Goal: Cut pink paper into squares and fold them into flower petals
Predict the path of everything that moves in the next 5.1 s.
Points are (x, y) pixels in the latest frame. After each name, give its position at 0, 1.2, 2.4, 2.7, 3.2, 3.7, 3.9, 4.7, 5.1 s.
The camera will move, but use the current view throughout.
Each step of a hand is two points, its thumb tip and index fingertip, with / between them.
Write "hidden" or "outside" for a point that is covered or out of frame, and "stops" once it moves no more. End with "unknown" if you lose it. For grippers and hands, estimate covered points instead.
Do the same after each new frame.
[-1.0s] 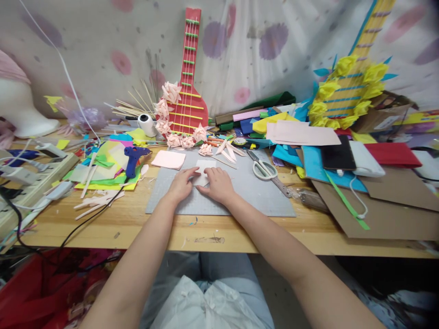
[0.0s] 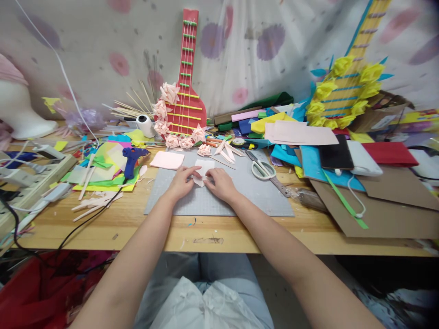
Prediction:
left hand: (191, 180)/(202, 168) (198, 178)/(200, 172) (202, 183)/(201, 178) (199, 180)/(201, 178) (194, 177)/(201, 178) (194, 178)/(200, 178) (194, 178)/(200, 178) (190, 176)/(195, 174) (191, 176)/(195, 168)

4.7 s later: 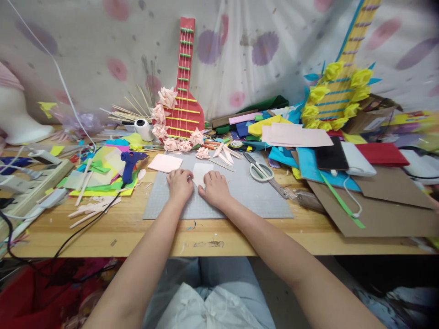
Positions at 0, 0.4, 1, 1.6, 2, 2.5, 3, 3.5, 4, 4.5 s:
pale pink paper square: (200, 174) (203, 176) (204, 176) (207, 183) (208, 174) stops
left hand: (190, 179)/(194, 177) (191, 179)/(195, 171) (198, 173)/(199, 165) (205, 181)/(205, 168) (204, 171)/(202, 169) (204, 168)/(201, 167) (200, 183)/(203, 180) (204, 176)/(201, 179) (204, 177)/(201, 179) (204, 178)/(204, 176)
right hand: (200, 186)/(205, 181) (214, 177)/(209, 175) (213, 181)/(209, 175) (224, 174)/(222, 168) (226, 173)/(223, 166) (211, 180)/(207, 180) (210, 179)/(210, 180) (211, 177)/(211, 172) (213, 177)/(212, 174) (213, 177)/(211, 175)

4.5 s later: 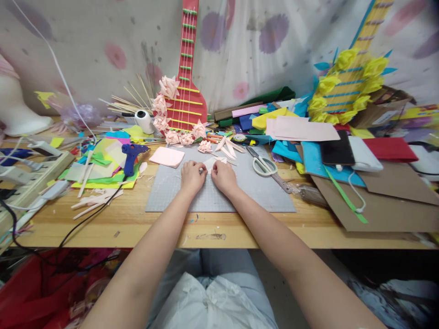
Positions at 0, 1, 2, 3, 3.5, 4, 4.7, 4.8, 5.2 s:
pale pink paper square: (209, 165) (209, 166) (198, 168) (201, 166) stops
left hand: (206, 171)/(206, 170) (198, 166)/(204, 161) (198, 175)/(199, 169) (205, 173)/(205, 168) (205, 173)/(204, 167) (203, 172)/(202, 165) (203, 173)/(203, 168) (203, 173)/(204, 170) (203, 173)/(204, 174)

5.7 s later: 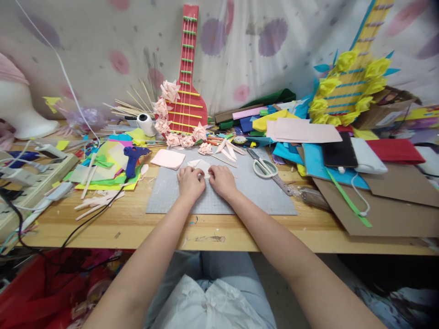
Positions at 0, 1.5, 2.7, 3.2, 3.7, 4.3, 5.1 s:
left hand: (201, 177)/(204, 176) (192, 171)/(194, 162) (196, 176)/(200, 167) (194, 177)/(196, 167) (194, 174)/(194, 166) (194, 175)/(196, 168) (196, 176)/(199, 176)

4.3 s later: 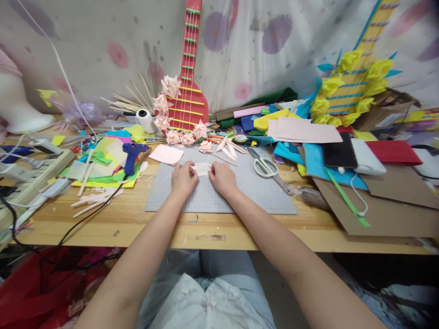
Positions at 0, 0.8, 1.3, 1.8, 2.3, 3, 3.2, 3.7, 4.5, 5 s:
pale pink paper square: (202, 168) (204, 169) (204, 168) (207, 171) (207, 173) (207, 175) (206, 178) (204, 184) (205, 167) (204, 168)
left hand: (194, 174)/(196, 166) (196, 175)/(199, 174) (192, 173)/(196, 170) (202, 169)/(201, 159) (208, 167)/(211, 162) (215, 168)/(212, 166) (213, 172)/(211, 168) (207, 178)/(209, 174) (197, 163)/(197, 161) (194, 174)/(197, 165)
right hand: (210, 171)/(211, 171) (215, 172)/(212, 169) (216, 172)/(213, 170) (222, 167)/(224, 166) (225, 164)/(228, 163) (225, 164)/(228, 163) (225, 165)/(228, 163) (225, 164)/(228, 163) (213, 174)/(212, 166) (218, 172)/(211, 166)

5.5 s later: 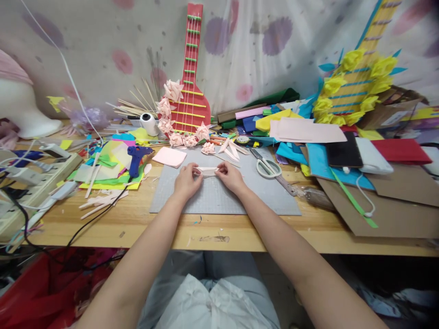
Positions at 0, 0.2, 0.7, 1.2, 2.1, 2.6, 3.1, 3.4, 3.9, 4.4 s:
left hand: (201, 176)/(200, 167) (202, 174)/(199, 166) (201, 172)/(198, 165) (200, 173)/(194, 162) (202, 173)/(205, 173) (203, 174)/(205, 174) (195, 172)/(201, 168) (204, 166)/(202, 162) (206, 172)/(204, 169) (203, 173)/(208, 173)

